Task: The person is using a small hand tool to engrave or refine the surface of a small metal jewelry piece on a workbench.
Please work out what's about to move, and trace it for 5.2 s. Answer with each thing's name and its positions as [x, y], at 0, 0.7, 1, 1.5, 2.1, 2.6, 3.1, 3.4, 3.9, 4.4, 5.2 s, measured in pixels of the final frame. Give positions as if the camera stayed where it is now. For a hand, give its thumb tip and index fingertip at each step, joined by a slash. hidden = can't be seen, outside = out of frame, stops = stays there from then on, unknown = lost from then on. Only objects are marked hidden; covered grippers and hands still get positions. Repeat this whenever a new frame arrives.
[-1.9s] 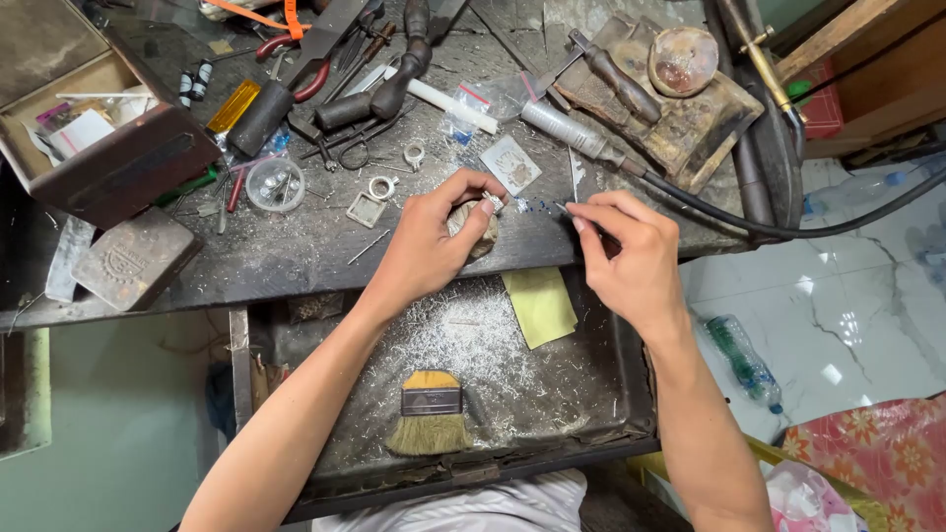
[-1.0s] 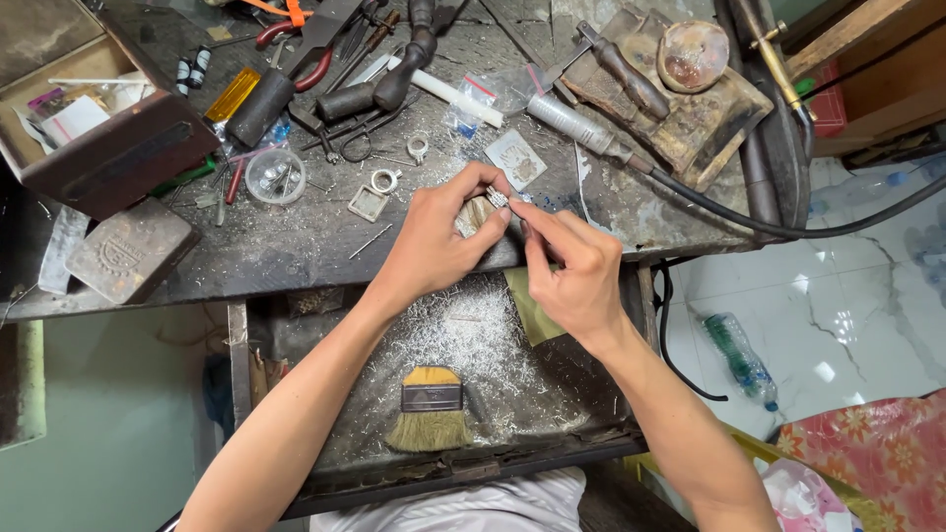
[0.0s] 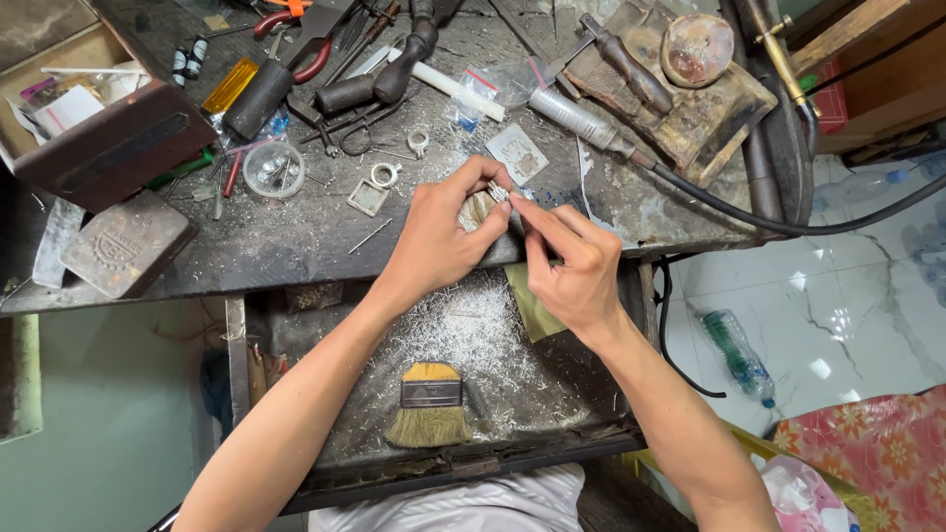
small thin metal hand tool: [528, 223] [526, 223] [526, 222] [530, 222] [532, 218] [554, 207] [551, 174] [557, 175] [578, 210] stops
right hand: [534, 220]/[506, 209] [535, 223]/[506, 207] [533, 226]/[506, 210] [538, 222]/[506, 210] [540, 215]/[509, 211] [562, 212]/[537, 197] [558, 179]/[537, 171] [570, 181]/[546, 166] [583, 213]/[565, 203] stops

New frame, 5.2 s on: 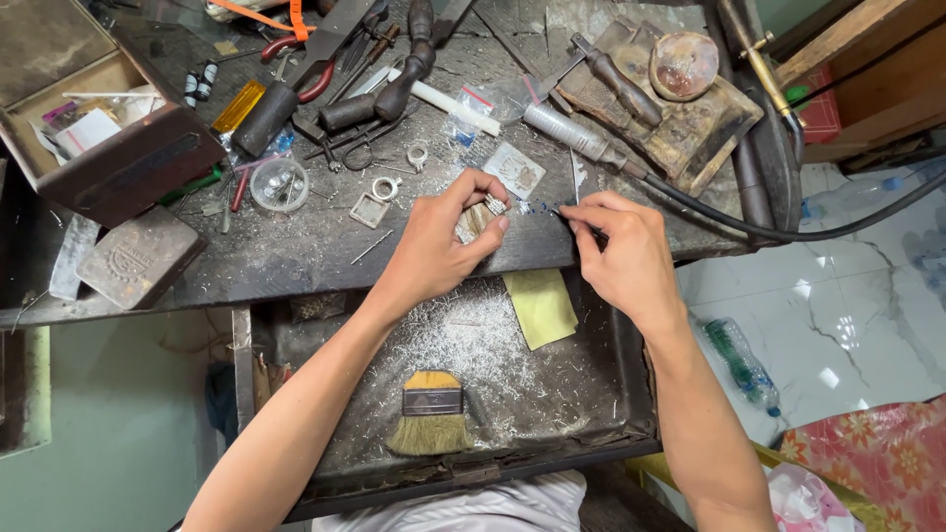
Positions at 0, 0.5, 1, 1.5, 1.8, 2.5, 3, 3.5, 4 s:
small thin metal hand tool: [569, 219] [570, 217] [548, 231] [527, 233] [526, 233] [525, 233] [517, 232] stops
right hand: [577, 221]/[560, 214] [579, 222]/[561, 214] [541, 225]/[520, 216] [531, 227]/[507, 217] [533, 229]/[506, 216] [537, 230]/[508, 217] [526, 226]/[504, 224] [525, 224]/[508, 231] [536, 226]/[507, 232]

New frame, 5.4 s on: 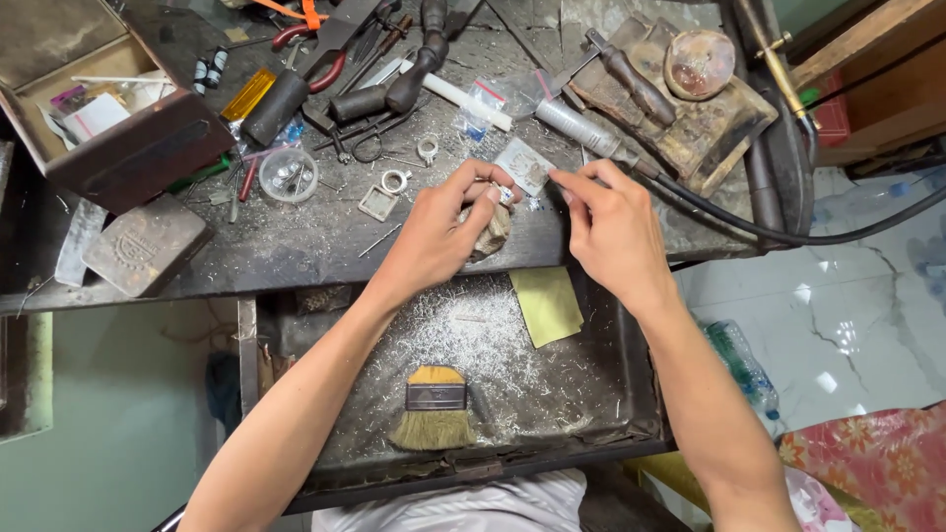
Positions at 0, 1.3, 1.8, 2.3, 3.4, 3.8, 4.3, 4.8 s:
small thin metal hand tool: [563, 194] [533, 227] [528, 227] hidden [560, 187] [585, 214] stops
left hand: [494, 198]/[516, 186] [509, 209]/[518, 192] [507, 207]/[521, 191] [503, 212]/[517, 196] stops
right hand: [573, 191]/[551, 177] [544, 225]/[515, 211] [540, 217]/[515, 221] [549, 229]/[515, 225] [574, 190]/[547, 180] [595, 220]/[574, 208] [591, 214]/[574, 206] [603, 219]/[585, 212]

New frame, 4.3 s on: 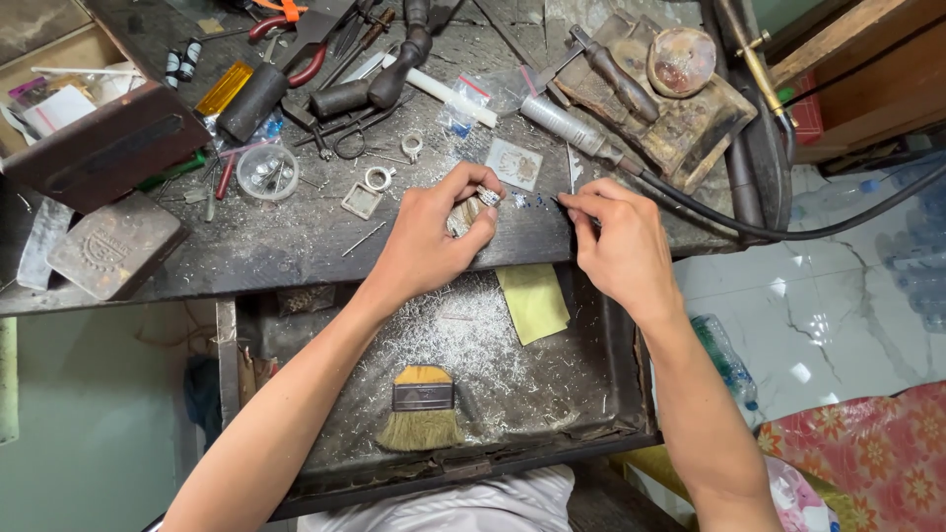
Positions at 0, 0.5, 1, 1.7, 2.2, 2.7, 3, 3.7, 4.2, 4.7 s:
small thin metal hand tool: [569, 208] [570, 209] [570, 215] [573, 214] [571, 215] [569, 213] [569, 213] [563, 212] [524, 224] [521, 225]
right hand: [574, 210]/[557, 202] [585, 215]/[568, 208] [584, 220]/[568, 213] [584, 216]/[568, 210] [585, 219]/[567, 212] [583, 219]/[566, 210] [582, 219]/[567, 211] [565, 207]/[542, 198] [525, 215]/[504, 205] [526, 216]/[501, 208]

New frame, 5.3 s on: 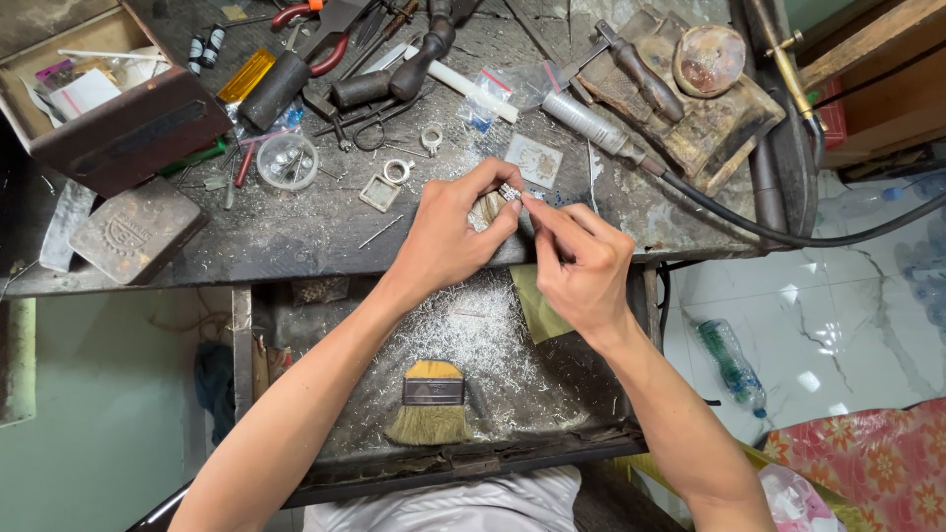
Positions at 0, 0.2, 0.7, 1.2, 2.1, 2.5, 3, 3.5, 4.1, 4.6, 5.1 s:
small thin metal hand tool: [541, 223] [540, 224] [531, 223] [528, 224] [557, 178] [577, 185] [581, 215] [577, 212] [558, 230] [546, 222] [543, 223]
right hand: [547, 215]/[521, 208] [547, 216]/[520, 209] [539, 214]/[522, 224] [550, 225]/[525, 236] [572, 181]/[543, 171] [590, 192]/[565, 174] [591, 219]/[570, 210] [587, 215]/[570, 210] [554, 224]/[532, 213] [547, 218]/[525, 204] [546, 218]/[523, 202]

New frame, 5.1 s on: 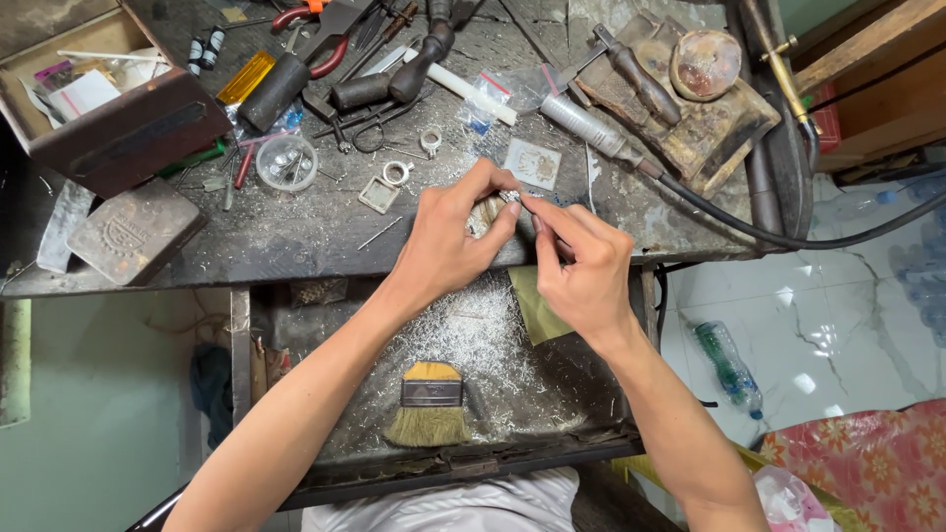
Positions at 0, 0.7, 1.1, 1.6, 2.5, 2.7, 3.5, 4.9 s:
small thin metal hand tool: [540, 223] [540, 224] [538, 223] [528, 224] [562, 192] [563, 182] [582, 213] [587, 215]
left hand: [516, 208]/[517, 192] [516, 208]/[520, 188] [517, 207]/[523, 188] [513, 207]/[521, 191] [520, 216]/[523, 189] [521, 225]/[520, 185] stops
right hand: [543, 218]/[520, 202] [545, 219]/[520, 205] [545, 217]/[520, 206] [543, 215]/[521, 225] [581, 194]/[553, 182] [578, 184]/[551, 174] [590, 215]/[571, 206] [584, 214]/[572, 209]

